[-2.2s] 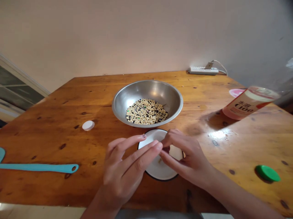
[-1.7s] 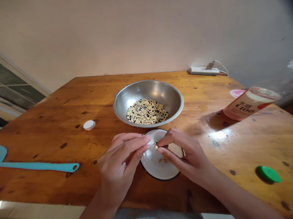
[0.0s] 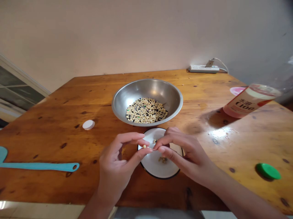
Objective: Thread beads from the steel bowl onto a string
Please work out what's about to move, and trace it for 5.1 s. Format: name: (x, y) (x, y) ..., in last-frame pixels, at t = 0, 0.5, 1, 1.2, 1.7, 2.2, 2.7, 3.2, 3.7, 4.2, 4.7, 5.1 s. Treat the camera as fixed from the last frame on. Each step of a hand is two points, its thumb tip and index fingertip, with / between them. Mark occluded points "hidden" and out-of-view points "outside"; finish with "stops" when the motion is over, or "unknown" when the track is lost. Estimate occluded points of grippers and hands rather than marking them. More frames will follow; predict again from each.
thin beading string: (152, 148) (155, 151) (157, 154) (158, 154) (159, 153) (159, 152) (157, 149) (157, 145) (157, 149) (157, 144) (158, 140) (161, 135)
cream bead: (145, 146) (147, 149) (150, 153) (151, 153) (153, 152) (153, 152) (151, 148) (155, 146) (156, 150) hidden hidden hidden
left hand: (148, 146)/(142, 135) (150, 151)/(145, 142) (153, 154)/(149, 146) (153, 154)/(151, 146) (152, 153)/(155, 147) (152, 152)/(154, 148) (150, 150)/(152, 140) (150, 150)/(151, 142) (150, 149)/(155, 150) (148, 148)/(152, 150) (139, 140)/(144, 137) (143, 109)/(144, 105)
right hand: (159, 148)/(156, 153) (159, 149)/(160, 156) (162, 152)/(163, 160) (162, 153)/(165, 161) (165, 156)/(166, 162) (166, 155)/(167, 159) (161, 150)/(161, 154) (163, 143)/(159, 147) (158, 151)/(155, 152) (160, 147)/(158, 145) (161, 141)/(163, 144) (164, 137)/(167, 140)

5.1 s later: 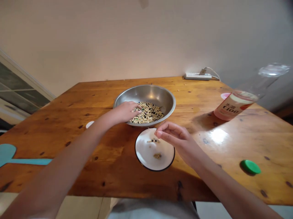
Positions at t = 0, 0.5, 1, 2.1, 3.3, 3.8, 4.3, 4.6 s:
left hand: (141, 111)/(142, 108) (149, 122)/(152, 117) (144, 115)/(145, 117) (145, 117)/(147, 114) (147, 111)/(145, 114) (147, 106)/(147, 108) (148, 113)/(148, 112) (151, 124)/(149, 123)

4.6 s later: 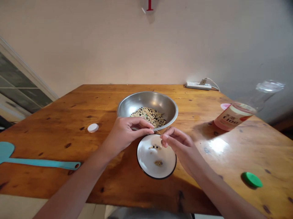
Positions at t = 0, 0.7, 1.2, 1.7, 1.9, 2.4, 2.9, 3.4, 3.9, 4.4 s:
thin beading string: (159, 135) (158, 139) (158, 140) (158, 141) (158, 141) (157, 139) (156, 139) (153, 138) (156, 145) (156, 146)
left hand: (155, 131)/(153, 129) (154, 135)/(150, 135) (154, 137)/(150, 136) (154, 139)/(152, 138) (155, 140)/(153, 139) (152, 141)/(159, 134) (153, 135)/(153, 137) (151, 134)/(151, 136) (154, 143)/(150, 141) (154, 152)/(151, 146)
right hand: (162, 136)/(164, 142) (161, 139)/(163, 145) (161, 140)/(164, 146) (161, 140)/(164, 146) (160, 141)/(163, 146) (159, 139)/(162, 144) (157, 140)/(158, 143) (157, 140)/(154, 140) (157, 143)/(160, 148) (157, 144)/(161, 150)

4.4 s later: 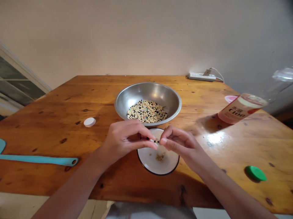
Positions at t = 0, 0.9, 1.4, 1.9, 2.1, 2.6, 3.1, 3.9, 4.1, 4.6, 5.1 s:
thin beading string: (158, 142) (159, 140) (157, 142) (158, 142) (158, 142) (159, 141) (157, 142) (159, 131) stops
black bead: (155, 141) (155, 141) hidden hidden hidden (158, 141) (155, 141) hidden hidden hidden (159, 154)
left hand: (156, 149)/(153, 142) (157, 150)/(153, 141) (158, 149)/(155, 143) (157, 151)/(157, 146) (158, 153)/(157, 146) (158, 149)/(155, 141) (153, 141)/(150, 142) (145, 124)/(158, 119) (144, 123)/(155, 121) (146, 124)/(148, 123) (150, 130)/(149, 126)
right hand: (160, 140)/(164, 146) (161, 139)/(163, 146) (158, 141)/(161, 148) (155, 142)/(159, 149) (155, 142)/(158, 150) (159, 141)/(161, 146) (159, 141)/(158, 144) (163, 133)/(163, 138) (163, 132)/(164, 138) (165, 130)/(164, 135) (163, 133)/(163, 136)

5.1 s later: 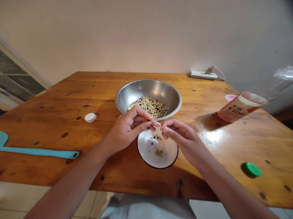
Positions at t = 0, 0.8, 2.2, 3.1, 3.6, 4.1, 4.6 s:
thin beading string: (161, 127) (162, 128) (162, 129) (162, 128) (162, 127) (165, 129) (166, 130)
left hand: (151, 125)/(150, 121) (153, 126)/(157, 123) (154, 129)/(158, 126) (154, 130)/(158, 128) (149, 130)/(155, 129) (149, 132)/(156, 131) (148, 135)/(155, 132)
right hand: (163, 128)/(163, 131) (165, 128)/(167, 128) (165, 129)/(168, 130) (165, 127)/(168, 128) (165, 126)/(168, 127) (167, 128)/(171, 128) (171, 129)/(174, 130)

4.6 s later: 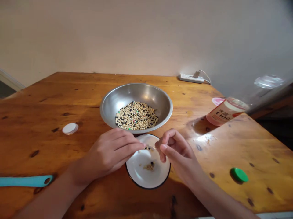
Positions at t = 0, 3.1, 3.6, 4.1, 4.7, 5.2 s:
steel bowl of beads: (136, 108) (136, 108) (136, 108) (136, 108) (165, 106) (173, 107)

